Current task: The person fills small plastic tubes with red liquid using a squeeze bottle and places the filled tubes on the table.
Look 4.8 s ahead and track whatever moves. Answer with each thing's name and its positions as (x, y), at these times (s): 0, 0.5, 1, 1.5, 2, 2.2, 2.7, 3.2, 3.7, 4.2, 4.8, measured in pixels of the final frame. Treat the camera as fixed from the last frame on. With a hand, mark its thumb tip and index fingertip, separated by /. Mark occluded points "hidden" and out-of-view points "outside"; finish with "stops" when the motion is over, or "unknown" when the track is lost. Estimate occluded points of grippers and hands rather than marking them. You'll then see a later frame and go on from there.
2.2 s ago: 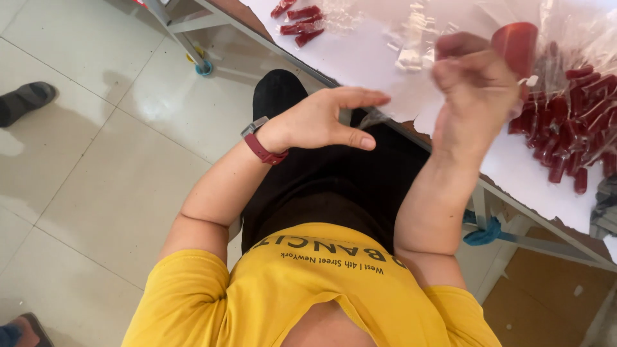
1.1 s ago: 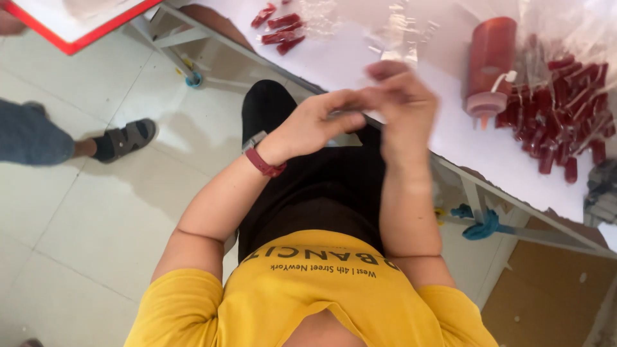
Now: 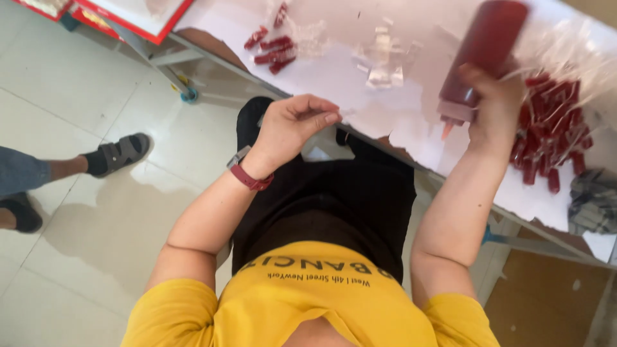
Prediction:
red squeeze bottle: (482, 60) (551, 91) (508, 85) (441, 75) (432, 82) (437, 83) (436, 85) (430, 89) (426, 85) (412, 84) (418, 85)
small clear plastic tube: (333, 118) (338, 126) (340, 140) (306, 178) (324, 166) (325, 163) (335, 162) (334, 157) (340, 154) (347, 143) (344, 150)
left hand: (331, 120)/(335, 112) (346, 132)/(347, 119) (358, 138)/(362, 123) (359, 143)/(350, 98) (360, 138)/(360, 97) (360, 134)/(356, 93) (363, 138)/(355, 99) (360, 141)/(355, 105) (356, 142)/(356, 111) (351, 139)/(358, 100) (354, 142)/(363, 99)
right hand: (466, 72)/(484, 59) (555, 116)/(506, 76) (493, 97)/(481, 63) (442, 77)/(423, 65) (445, 71)/(419, 63) (453, 70)/(425, 61) (447, 72)/(420, 65) (440, 73)/(417, 67) (431, 73)/(416, 64) (395, 81)/(422, 50) (403, 83)/(426, 55)

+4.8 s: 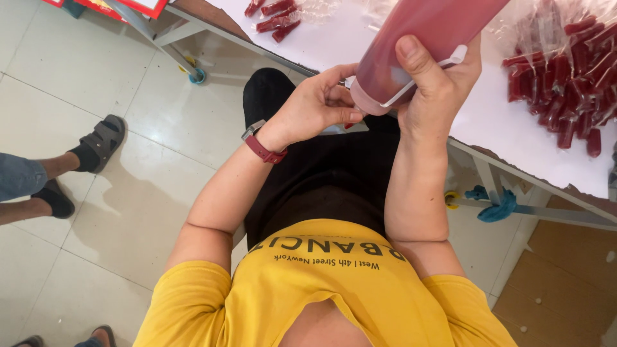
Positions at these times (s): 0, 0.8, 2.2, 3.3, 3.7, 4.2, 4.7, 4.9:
red squeeze bottle: (424, 40) (427, 39) (478, 43) (498, 37) stops
small clear plastic tube: (349, 124) (351, 125) (279, 57) hidden hidden hidden hidden hidden
small clear plastic tube: hidden hidden hidden outside (346, 11) (289, 24) (305, 27) (313, 23)
left hand: (359, 115)/(368, 66) (362, 114)/(372, 63) (290, 42)/outside outside outside outside (212, 4)/outside (215, 5)/outside
right hand: (408, 41)/(436, 6) (415, 36)/(443, 2) (471, 28)/(477, 28) (516, 67)/(573, 38) (360, 71)/(380, 23) (348, 61)/(342, 53) (428, 48)/(414, 56) (455, 35)/(442, 37)

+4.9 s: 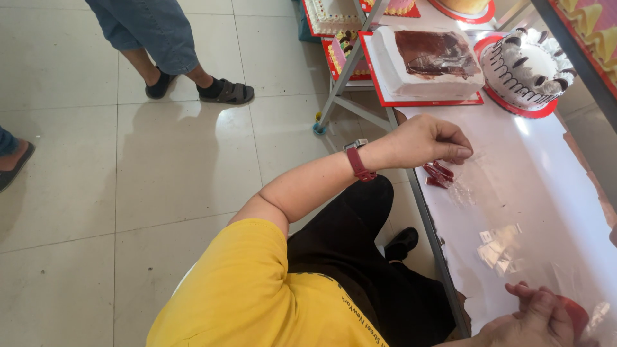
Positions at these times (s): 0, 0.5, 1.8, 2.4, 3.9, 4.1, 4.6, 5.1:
small clear plastic tube: (487, 207) (480, 254) (491, 254) (491, 253) (518, 252) (515, 252) (512, 256) (481, 233)
left hand: (466, 152)/(468, 153) (470, 264)/(484, 252) (478, 256)/(483, 251) (483, 243)/(485, 238) (476, 224)/(470, 237) (471, 222)/(464, 225) (464, 200)/(456, 213) (481, 233)/(479, 228)
right hand: (548, 300)/(539, 292) (475, 258)/(479, 258) (498, 267)/(497, 264) (527, 257)/(520, 259) (588, 292)/(568, 276) (593, 294)/(579, 283) (573, 276)/(568, 274) (502, 233)/(507, 222)

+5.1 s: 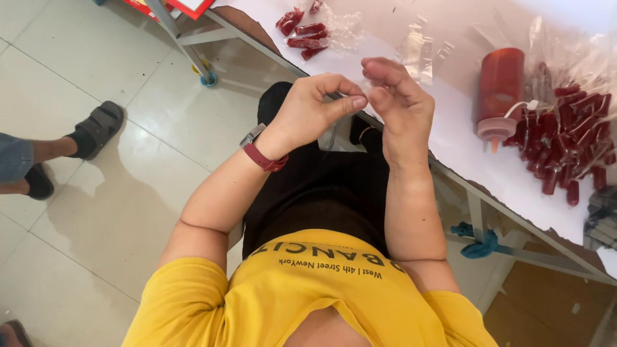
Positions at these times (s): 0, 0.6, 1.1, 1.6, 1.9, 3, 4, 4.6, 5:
red squeeze bottle: (500, 95) (500, 95) (500, 95) (500, 95) (502, 100) (558, 107) (536, 99) (469, 81) (459, 92)
small clear plastic tube: (362, 104) (362, 105) (432, 118) (309, 159) (368, 106) (377, 132) (377, 138) (358, 147) (342, 156)
left hand: (363, 102)/(362, 97) (370, 117)/(374, 112) (364, 167)/(366, 157) (344, 92)/(352, 96) (368, 102)/(370, 99) (378, 136)/(378, 128) (381, 145)/(390, 128) (381, 137)/(377, 95) (384, 136)/(382, 92)
right hand: (372, 91)/(371, 73) (366, 94)/(364, 91) (527, 82)/(510, 82) (462, 137)/(449, 133) (490, 105)/(519, 81) (577, 132)/(542, 96) (521, 109)/(529, 76) (474, 79)/(465, 61) (476, 81)/(455, 71)

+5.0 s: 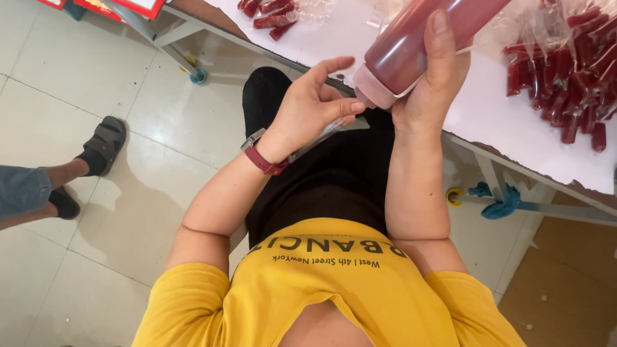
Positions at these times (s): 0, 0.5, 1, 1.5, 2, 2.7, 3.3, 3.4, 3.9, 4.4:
red squeeze bottle: (429, 40) (432, 34) (437, 31) (433, 27) (408, 28) (412, 32) (415, 33) (414, 33) (413, 30) (406, 28)
small clear plastic tube: (320, 138) (318, 138) (328, 129) (339, 124) (347, 111) (341, 120) (347, 123) (346, 125) (347, 125) (341, 124)
left hand: (359, 107)/(351, 56) (359, 111)/(357, 69) (362, 104)/(358, 63) (355, 106)/(358, 66) (351, 106)/(354, 60) (353, 110)/(360, 62) (354, 108)/(363, 60) (354, 107)/(362, 58) (355, 107)/(361, 57) (353, 104)/(358, 56)
right hand: (444, 24)/(423, 14) (441, 23)/(436, 5) (442, 21)/(433, 4) (421, 27)/outside (406, 30)/outside (402, 30)/outside (409, 26)/outside (409, 26)/outside (414, 18)/outside outside

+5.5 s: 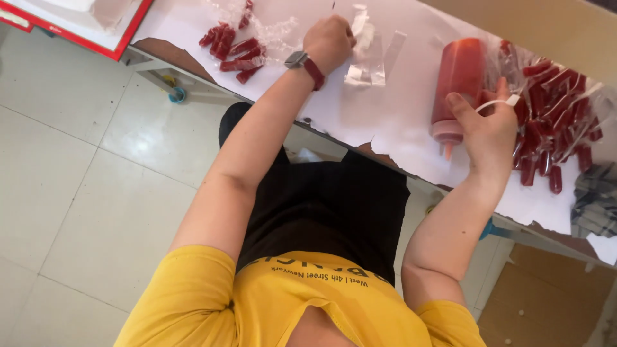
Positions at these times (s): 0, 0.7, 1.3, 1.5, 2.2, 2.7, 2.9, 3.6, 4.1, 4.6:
small clear plastic tube: (360, 29) (367, 21) (357, 45) (339, 100) (291, 132) (282, 143) (282, 131) (276, 103) (308, 139) (310, 145)
left hand: (353, 42)/(348, 42) (371, 2)/(375, 1) (343, 32)/(356, 22) (314, 108)/(336, 92) (285, 120)/(288, 113) (283, 126)/(287, 120) (274, 103)/(281, 92) (167, 75)/(184, 75) (306, 146)/(307, 130) (304, 151)/(299, 149)
right hand: (453, 103)/(497, 84) (486, 114)/(555, 96) (425, 122)/(424, 109) (374, 92)/(345, 97) (297, 131)/(296, 116) (294, 129)/(289, 117) (285, 138)/(283, 123) (377, 102)/(375, 102) (313, 138)/(315, 132) (319, 137)/(325, 135)

